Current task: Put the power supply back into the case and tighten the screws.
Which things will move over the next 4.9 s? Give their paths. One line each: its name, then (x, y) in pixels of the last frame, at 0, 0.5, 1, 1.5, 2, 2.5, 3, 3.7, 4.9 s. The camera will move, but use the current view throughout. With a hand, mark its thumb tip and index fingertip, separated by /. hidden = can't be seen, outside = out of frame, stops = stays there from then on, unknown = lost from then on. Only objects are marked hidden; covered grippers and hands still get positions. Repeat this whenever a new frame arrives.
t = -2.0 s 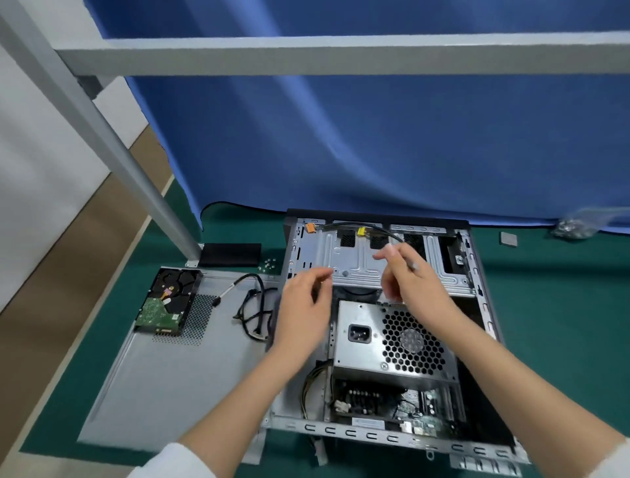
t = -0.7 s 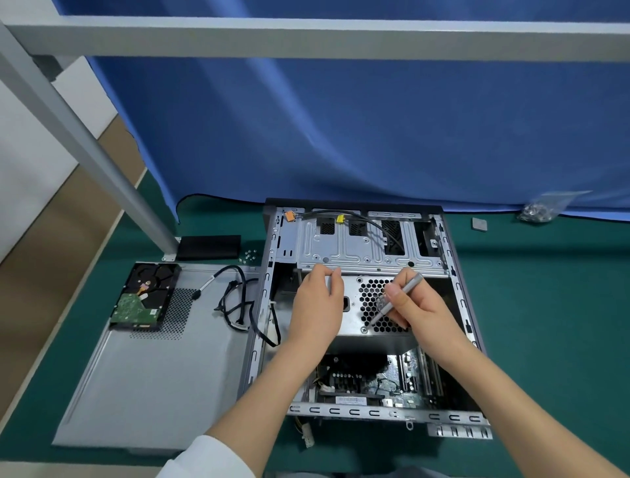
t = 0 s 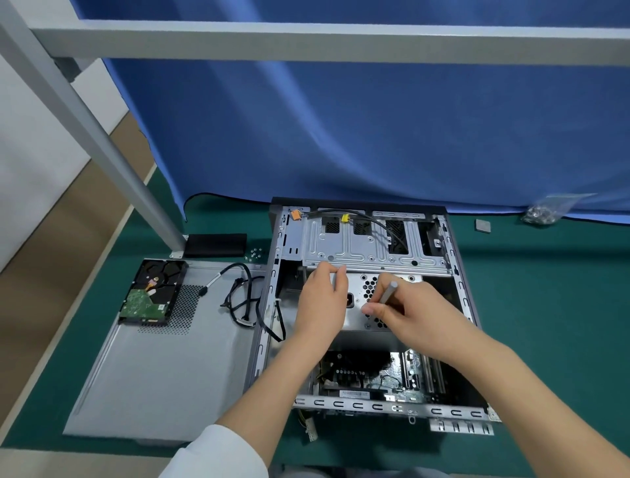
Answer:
left hand: (341, 266)/(340, 275) (340, 265)/(338, 277) (343, 266)/(339, 259) (362, 304)/(320, 265) (360, 301)/(320, 265) (354, 306)/(338, 265) (372, 330)/(368, 316) stops
right hand: (360, 305)/(374, 311) (354, 297)/(368, 317) (375, 307)/(369, 314) (365, 293)/(373, 293) (360, 290)/(362, 286) (349, 287)/(364, 283) (362, 281)/(366, 278) (366, 297)/(364, 297) (360, 299)/(356, 296)

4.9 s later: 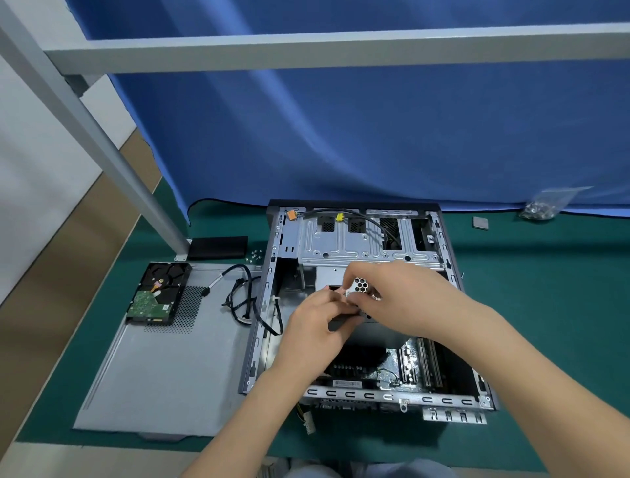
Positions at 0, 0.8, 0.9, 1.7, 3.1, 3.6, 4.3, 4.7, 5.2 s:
slim gray screwdriver: hidden hidden hidden (358, 229) (342, 229) (341, 228) (394, 233) (436, 272) (434, 292)
left hand: (360, 315)/(361, 308) (360, 315)/(361, 306) (357, 316)/(360, 308) (318, 273)/(316, 271) (249, 258)/(250, 260) (234, 254)/(244, 254) (350, 261)/(349, 251) (393, 281)/(388, 264) (393, 282)/(389, 264)
right hand: (347, 287)/(344, 285) (349, 283)/(340, 277) (351, 294)/(335, 285) (332, 227)/(332, 243) (324, 254)/(331, 243) (323, 254)/(330, 244) (377, 218)/(372, 235) (419, 268)/(419, 267) (421, 289)/(420, 300)

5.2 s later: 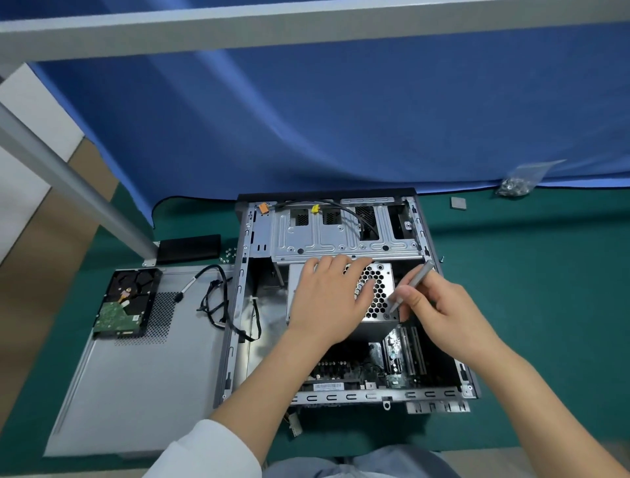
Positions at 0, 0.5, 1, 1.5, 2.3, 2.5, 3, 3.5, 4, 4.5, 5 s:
silver power supply unit: (343, 298) (343, 298) (344, 299) (344, 298) (326, 305) (323, 308) (322, 310) stops
slim gray screwdriver: (409, 288) (400, 291) (401, 284) (395, 282) (371, 290) (372, 297) (370, 295) hidden hidden hidden hidden
left hand: (369, 278)/(365, 258) (368, 278)/(363, 256) (369, 279)/(364, 256) (369, 280)/(364, 256) (338, 340)/(348, 260) (341, 347)/(343, 261) (383, 338)/(368, 281) (382, 337)/(370, 276) (383, 335)/(370, 284) (366, 326)/(366, 322) (374, 326)/(375, 317)
right hand: (396, 286)/(396, 297) (383, 300)/(396, 305) (374, 284)/(388, 308) (379, 288)/(389, 301) (354, 298)/(363, 308) (356, 309)/(361, 321) (352, 295)/(353, 295) (341, 279)/(355, 296) (348, 290)/(355, 298) (343, 290)/(350, 300) (347, 288)/(362, 301)

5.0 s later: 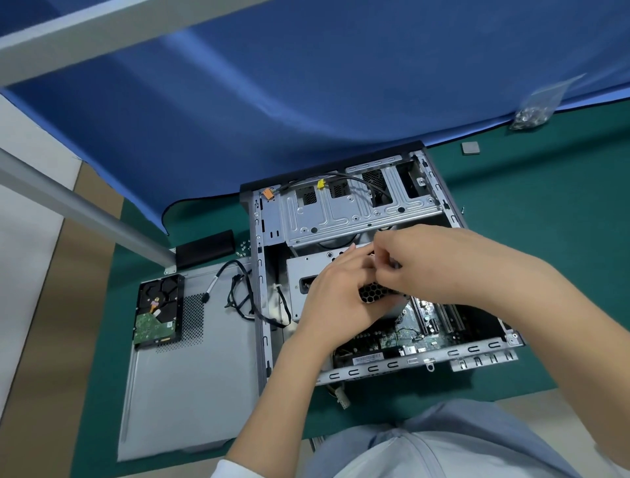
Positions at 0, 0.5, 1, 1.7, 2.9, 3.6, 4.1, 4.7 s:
slim gray screwdriver: hidden hidden hidden hidden (410, 223) (311, 218) (255, 218) (290, 197)
small silver screw: hidden hidden hidden hidden hidden (294, 244) (245, 242) (227, 238)
left hand: (405, 292)/(404, 282) (406, 292)/(401, 281) (403, 292)/(398, 285) (402, 295)/(399, 290) (396, 285)/(396, 282) (295, 240)/(305, 239) (245, 245)/(245, 237) (228, 239)/(226, 235)
right hand: (369, 258)/(388, 268) (366, 252)/(384, 265) (378, 255)/(372, 253) (374, 256)/(374, 258) (374, 225)/(382, 246) (295, 242)/(294, 242) (240, 239)/(253, 239) (284, 211)/(285, 216)

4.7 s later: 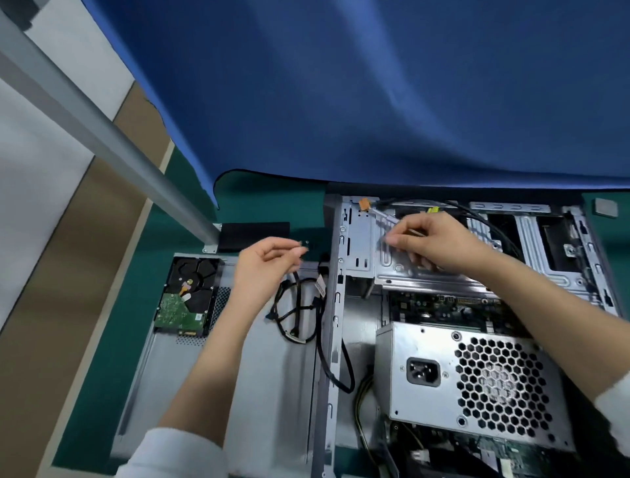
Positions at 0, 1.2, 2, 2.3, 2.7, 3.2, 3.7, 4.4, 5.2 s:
silver power supply unit: (471, 384) (471, 384) (476, 379) (478, 383) (472, 383) (493, 388) (530, 305) (380, 311) (221, 299)
slim gray screwdriver: (397, 222) (384, 232) (453, 278) (444, 283) (464, 304) hidden hidden hidden hidden
left hand: (302, 250)/(301, 245) (303, 238)/(313, 233) (440, 319)/(447, 328) (443, 321)/(448, 331) (409, 308)/(417, 288) (408, 373)/(392, 300) (384, 349)/(356, 290) (321, 334)/(333, 290) (217, 309)/(235, 300)
right hand: (384, 238)/(384, 245) (388, 241)/(373, 253) (462, 274)/(466, 279) (464, 285)/(460, 280) (439, 445)/(430, 305) (463, 417)/(465, 275) (613, 386)/(625, 223) (432, 290)/(402, 234) (376, 306)/(381, 251)

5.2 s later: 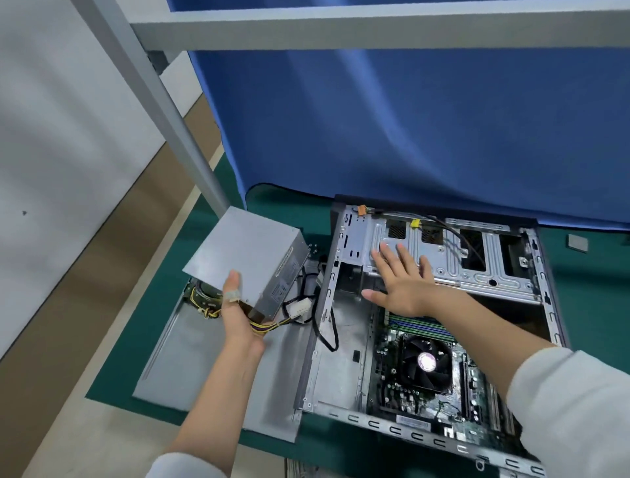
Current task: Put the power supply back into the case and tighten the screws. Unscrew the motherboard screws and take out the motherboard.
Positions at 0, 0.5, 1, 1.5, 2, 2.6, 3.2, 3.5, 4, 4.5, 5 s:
silver power supply unit: (246, 261) (256, 271) stops
slim gray screwdriver: hidden hidden hidden hidden hidden hidden (420, 278) (418, 279) (461, 320) (493, 331) (478, 352)
left hand: (241, 272)/(254, 272) (253, 276)/(265, 282) (255, 277)/(269, 282) (262, 276)/(267, 288) (250, 284)/(256, 299) (258, 318)/(259, 327) (329, 289)/(318, 279) (332, 288)/(314, 272) (358, 324)/(359, 294) (383, 331)/(393, 331) (385, 353)/(387, 358)
right hand: (362, 290)/(371, 250) (358, 296)/(370, 252) (357, 297)/(369, 251) (357, 300)/(370, 252) (357, 301)/(370, 251) (376, 296)/(376, 259) (432, 281)/(431, 275) (434, 278)/(435, 276) (473, 334)/(456, 331) (503, 360)/(482, 340) (492, 384)/(463, 336)

